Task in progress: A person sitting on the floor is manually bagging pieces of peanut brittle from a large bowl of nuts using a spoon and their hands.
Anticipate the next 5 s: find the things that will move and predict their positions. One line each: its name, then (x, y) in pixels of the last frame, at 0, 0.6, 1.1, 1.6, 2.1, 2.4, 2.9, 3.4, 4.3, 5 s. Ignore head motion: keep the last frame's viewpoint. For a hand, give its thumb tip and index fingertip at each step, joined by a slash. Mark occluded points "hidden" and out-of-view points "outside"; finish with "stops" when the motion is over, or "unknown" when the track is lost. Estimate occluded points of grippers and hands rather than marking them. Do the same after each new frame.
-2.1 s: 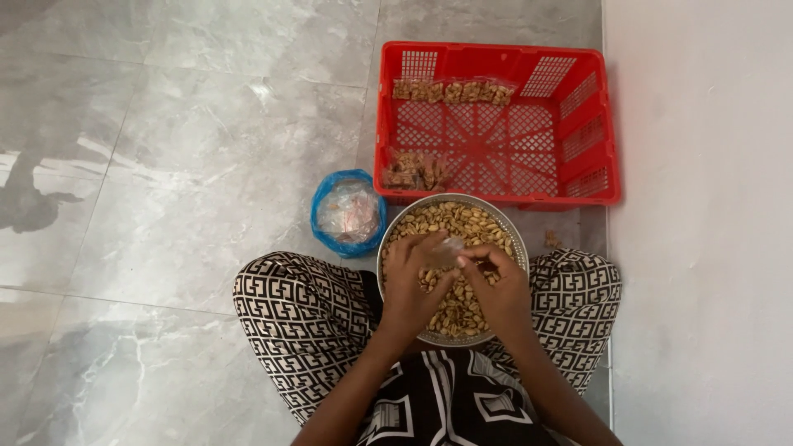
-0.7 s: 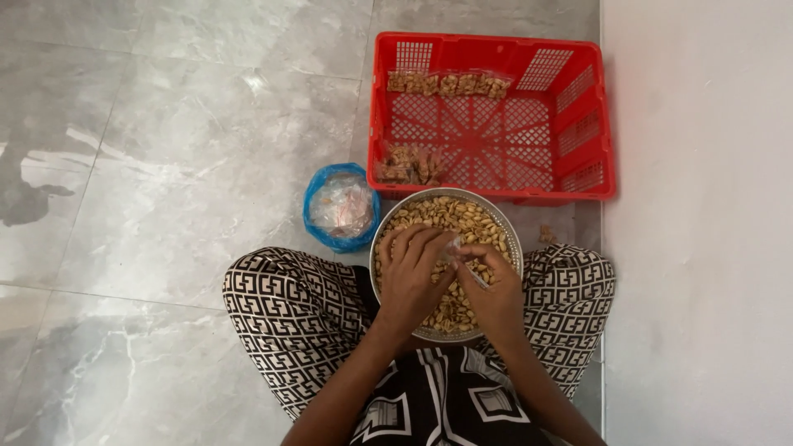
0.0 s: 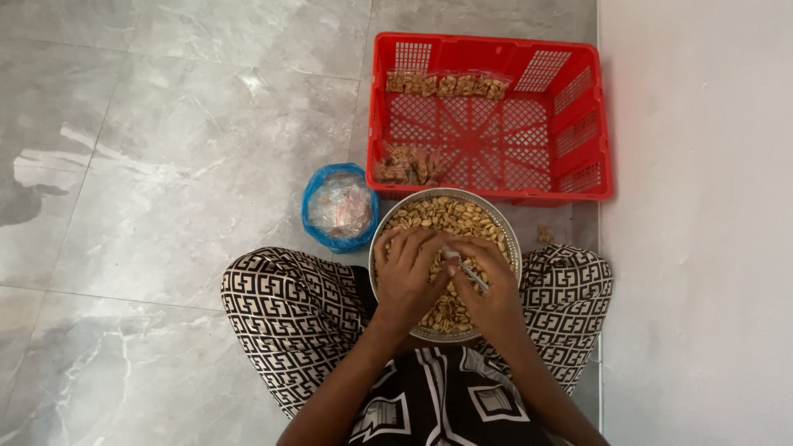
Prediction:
small clear plastic zip bag: (449, 254) (438, 254) (452, 250) (452, 261) (435, 259) (426, 257) (415, 264) (410, 267) (400, 259) (400, 256)
metal spoon: (472, 274) (477, 270) (479, 278) (468, 266) (469, 268) (467, 273) (469, 271) (476, 265) hidden (466, 308)
left hand: (457, 256)/(447, 235) (430, 246)/(428, 244) (462, 271)/(454, 235) (464, 275)/(467, 249) (459, 279)/(462, 257) (442, 264)/(434, 243) (428, 274)/(416, 245) (424, 277)/(414, 249) (416, 265)/(403, 241) (413, 262)/(398, 239)
right hand: (450, 263)/(446, 240) (456, 262)/(450, 255) (464, 259)/(452, 255) (452, 270)/(435, 259) (453, 276)/(436, 268) (469, 271)/(458, 250) (485, 295)/(492, 285) (489, 290)/(492, 286) (513, 291)/(495, 294) (493, 267)/(477, 272)

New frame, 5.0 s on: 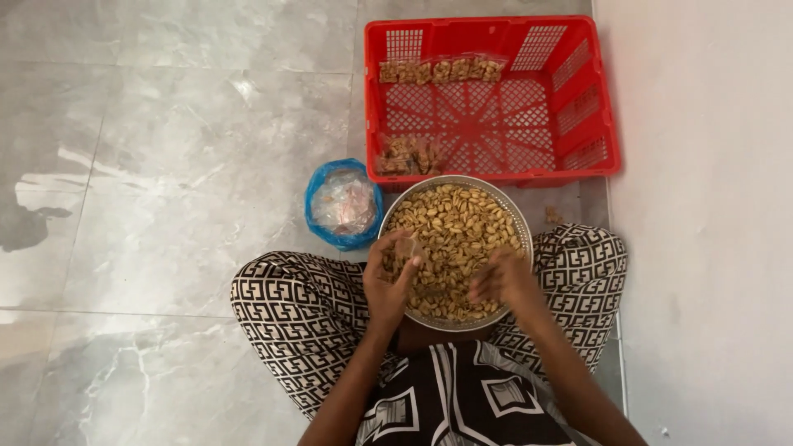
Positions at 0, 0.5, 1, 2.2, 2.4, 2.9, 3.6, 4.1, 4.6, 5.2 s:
small clear plastic zip bag: (406, 249) (408, 249) (426, 250) (424, 249) (425, 252) (426, 236) (440, 240) (446, 241) (444, 238) (447, 234)
metal spoon: (477, 297) (463, 245) (517, 238) (474, 243) (469, 246) (482, 247) (541, 241) (502, 234) (519, 224) (496, 251)
left hand: (420, 255)/(403, 232) (420, 256)/(403, 233) (439, 257)/(427, 232) (441, 256)/(427, 232) (439, 256)/(427, 236) (436, 244)/(428, 214) (429, 227)/(459, 219) (433, 229)/(457, 232) (438, 231)/(463, 218) (455, 254)/(466, 215)
right hand: (502, 254)/(486, 260) (513, 238)/(504, 232) (551, 244)/(543, 242) (513, 260)/(501, 254) (510, 266)/(498, 259) (507, 246)/(496, 245) (593, 250)/(570, 246) (554, 255)/(536, 249) (572, 247)/(553, 238) (519, 243)/(508, 245)

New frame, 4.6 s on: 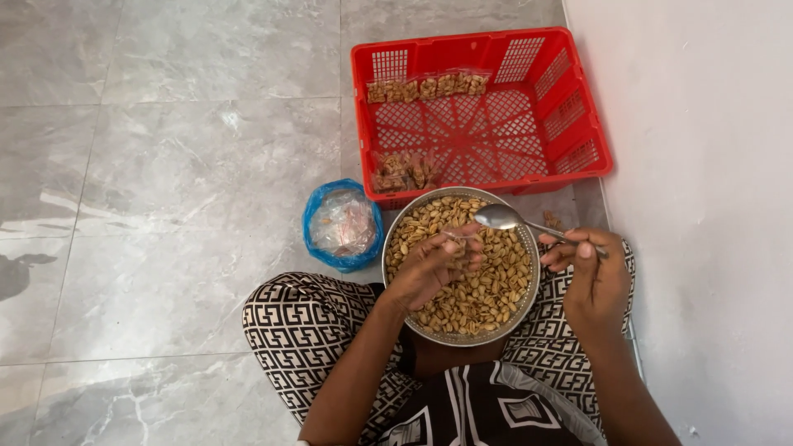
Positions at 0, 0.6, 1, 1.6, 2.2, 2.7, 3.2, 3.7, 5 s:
small clear plastic zip bag: (457, 248) (460, 243) (452, 249) (451, 251) (446, 245) (447, 249) (448, 249) (442, 245) (431, 230)
metal spoon: (535, 227) (508, 256) (536, 233) (512, 237) (502, 248) (524, 235) (519, 228) (507, 256) (507, 256)
left hand: (452, 242)/(473, 227) (471, 263)/(476, 223) (438, 230)/(465, 219) (442, 232)/(465, 220) (448, 238)/(460, 213) (433, 226)/(461, 216) (437, 230)/(460, 214) (427, 224)/(454, 211) (440, 233)/(441, 203)
right hand: (591, 244)/(570, 237) (532, 246)/(519, 249) (587, 233)/(565, 234) (566, 256)/(548, 253) (529, 246)/(516, 246) (572, 230)/(551, 233) (571, 245)/(552, 237) (566, 226)/(556, 229) (536, 223)/(523, 214)

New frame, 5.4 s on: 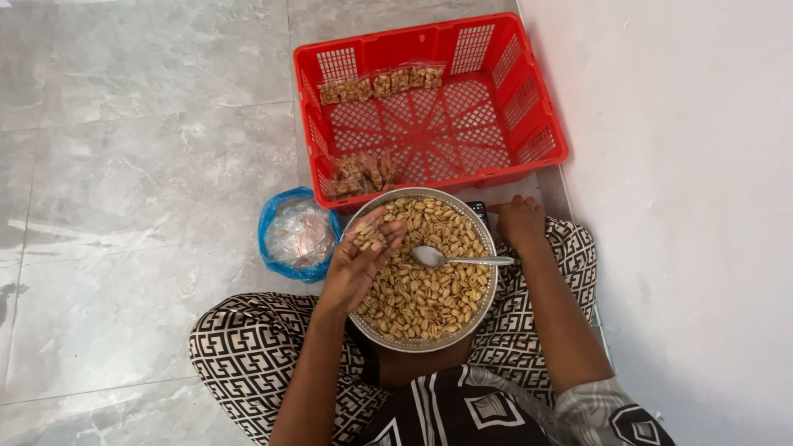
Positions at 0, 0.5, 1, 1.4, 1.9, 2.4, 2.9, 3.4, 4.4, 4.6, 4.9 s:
small clear plastic zip bag: (368, 235) (363, 233) (364, 231) (364, 230) (364, 228) (380, 234) (390, 246) (402, 263) (401, 236) (397, 237) (391, 248)
left hand: (380, 242)/(380, 206) (373, 237)/(373, 206) (373, 238)/(373, 204) (373, 236)/(372, 204) (373, 236)/(373, 204) (393, 248)/(394, 210) (394, 247)/(408, 223) (406, 277)/(410, 220) (393, 247)/(390, 247) (387, 245)/(388, 240) (397, 254)/(398, 244)
right hand: (505, 218)/(492, 213) (477, 238)/(478, 222) (499, 224)/(480, 217) (500, 224)/(486, 221) (497, 223)/(481, 220) (495, 217)/(492, 192) (507, 210)/(491, 198) (424, 240)/(418, 218) (416, 231)/(419, 241) (418, 234)/(420, 242) (406, 244)/(407, 248)

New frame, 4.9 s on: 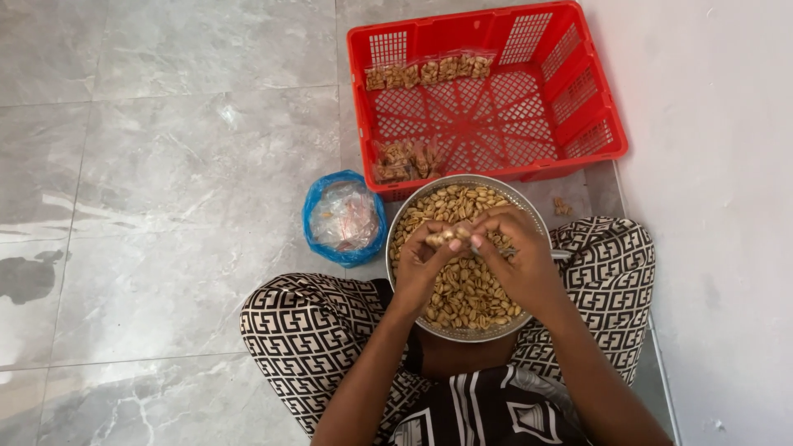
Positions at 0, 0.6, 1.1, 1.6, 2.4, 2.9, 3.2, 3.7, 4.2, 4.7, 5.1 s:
small clear plastic zip bag: (454, 235) (466, 235) (469, 239) (461, 235) (470, 233) (478, 235) (449, 230) (431, 224) stops
left hand: (458, 242)/(457, 232) (468, 249)/(466, 232) (467, 245)/(469, 236) (454, 234)/(457, 230) (465, 245)/(468, 238) (476, 252)/(474, 236) (448, 234)/(449, 221) (440, 228)/(436, 212) (428, 224)/(426, 211) stops
right hand: (474, 231)/(474, 235) (490, 222)/(486, 227) (483, 221)/(477, 231) (460, 237)/(459, 233) (476, 225)/(469, 231) (495, 217)/(480, 227) (563, 193)/(551, 190) (615, 207)/(606, 201) (581, 209)/(570, 206) (559, 218)/(538, 208) (546, 218)/(520, 205)

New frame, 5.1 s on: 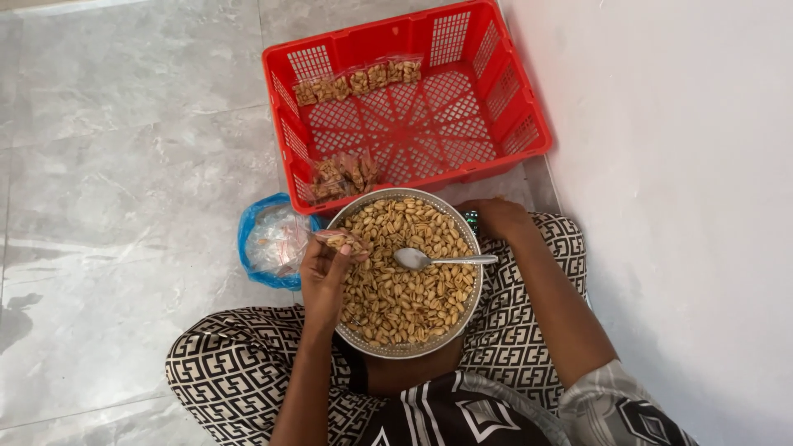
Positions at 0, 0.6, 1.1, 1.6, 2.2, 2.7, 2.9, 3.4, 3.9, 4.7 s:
small clear plastic zip bag: (343, 242) (340, 241) (341, 241) (346, 243) (376, 241) (392, 249) (389, 250) (390, 246) (385, 244) (377, 259)
left hand: (343, 245)/(345, 234) (340, 243)/(343, 231) (344, 246)/(344, 231) (349, 249)/(348, 233) (389, 257)/(378, 236) (392, 260)/(382, 239) (389, 261)/(379, 240) (389, 263)/(384, 253) (379, 257)/(377, 250) (367, 256)/(371, 254)
right hand: (479, 221)/(455, 210) (485, 225)/(479, 224) (496, 221)/(491, 220) (486, 219)/(482, 217) (502, 187)/(485, 180) (390, 255)/(385, 240) (378, 254)/(376, 245) (384, 253)/(383, 262) (388, 266)/(387, 260) (388, 260)/(385, 254)

